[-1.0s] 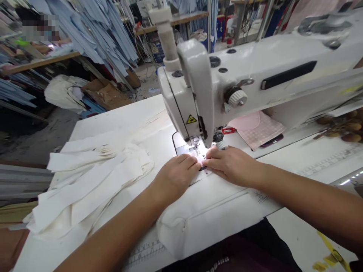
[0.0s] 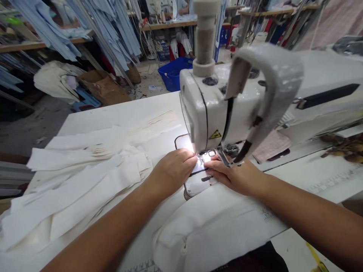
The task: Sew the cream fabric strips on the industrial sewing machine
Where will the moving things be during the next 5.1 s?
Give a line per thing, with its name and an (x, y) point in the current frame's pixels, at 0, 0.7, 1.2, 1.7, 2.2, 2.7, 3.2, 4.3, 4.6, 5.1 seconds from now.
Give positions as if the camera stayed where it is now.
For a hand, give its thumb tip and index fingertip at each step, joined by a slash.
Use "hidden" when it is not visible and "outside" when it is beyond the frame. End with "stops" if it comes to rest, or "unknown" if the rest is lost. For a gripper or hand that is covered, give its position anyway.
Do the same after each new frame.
cream fabric strip: (156, 210) (155, 207) (132, 222) (34, 212) (70, 201) stops
cream fabric strip: (200, 208) (200, 208) (200, 208) (200, 208) (207, 215) (211, 214) (209, 234) (210, 243) (207, 247) (207, 253)
left hand: (194, 162)/(193, 171) (194, 163)/(196, 163) (154, 193)/(161, 192) (22, 216)/(28, 203) (235, 199)/(225, 187) (232, 193)/(224, 195) (234, 201)/(244, 196) (246, 227)/(242, 218) (239, 220)/(235, 224) (238, 221)/(232, 211)
right hand: (210, 172)/(205, 166) (216, 166)/(214, 168) (219, 168)/(216, 170) (238, 198)/(227, 184) (272, 267)/(261, 255) (282, 253)/(272, 260) (278, 252)/(276, 263) (241, 215)/(239, 215) (247, 221)/(241, 217) (250, 224)/(235, 196)

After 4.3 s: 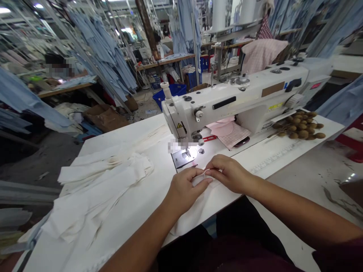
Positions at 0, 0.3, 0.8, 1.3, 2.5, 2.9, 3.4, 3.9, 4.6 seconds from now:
cream fabric strip: (194, 201) (192, 202) (192, 205) (198, 187) (162, 196) (162, 198) (162, 197) (161, 197) (159, 188)
left hand: (209, 178)/(209, 177) (204, 174)/(205, 181) (204, 176)/(203, 174) (212, 200)/(201, 174) (188, 163)/(186, 168) (189, 161)/(188, 165) (188, 159)/(187, 163) (187, 160)/(187, 164) (184, 154)/(179, 154)
right hand: (205, 171)/(207, 175) (206, 171)/(206, 174) (206, 171)/(201, 162) (211, 163)/(209, 167) (191, 161)/(190, 156) (193, 159)/(192, 157) (192, 161)/(192, 157) (195, 161)/(192, 156) (196, 160)/(194, 163)

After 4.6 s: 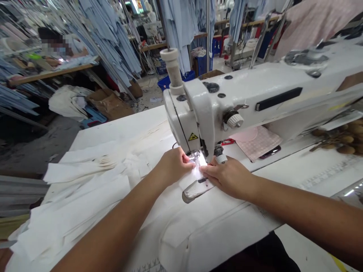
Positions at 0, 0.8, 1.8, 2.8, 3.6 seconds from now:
cream fabric strip: (159, 204) (161, 201) (160, 221) (159, 224) (158, 219)

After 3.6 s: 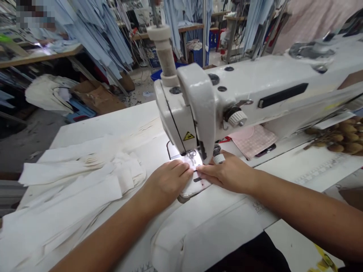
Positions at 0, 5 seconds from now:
cream fabric strip: (150, 224) (63, 230)
left hand: (188, 174)/(195, 174) outside

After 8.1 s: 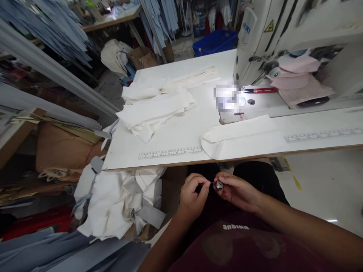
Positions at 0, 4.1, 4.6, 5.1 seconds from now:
right hand: (219, 178)/(216, 180) (295, 112)/(287, 107) (297, 142)/(279, 141) (298, 135)/(288, 142)

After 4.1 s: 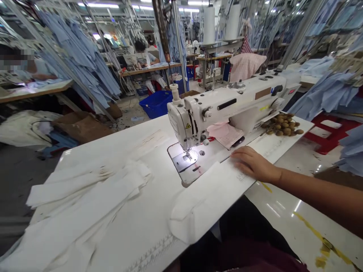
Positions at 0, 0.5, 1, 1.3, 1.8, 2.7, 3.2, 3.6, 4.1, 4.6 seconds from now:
cream fabric strip: (199, 189) (199, 189) (201, 188) (198, 192) (204, 201) (204, 189) (174, 187) (189, 203) (169, 200) (164, 209)
right hand: (236, 165)/(230, 160) (250, 194)/(240, 194) (248, 187)/(245, 193) (247, 181)/(242, 187) (226, 166)/(216, 158) (223, 158)/(222, 161) (192, 166)/(195, 165) (200, 175)/(202, 177) (196, 171)/(196, 172) (194, 166)/(192, 164)

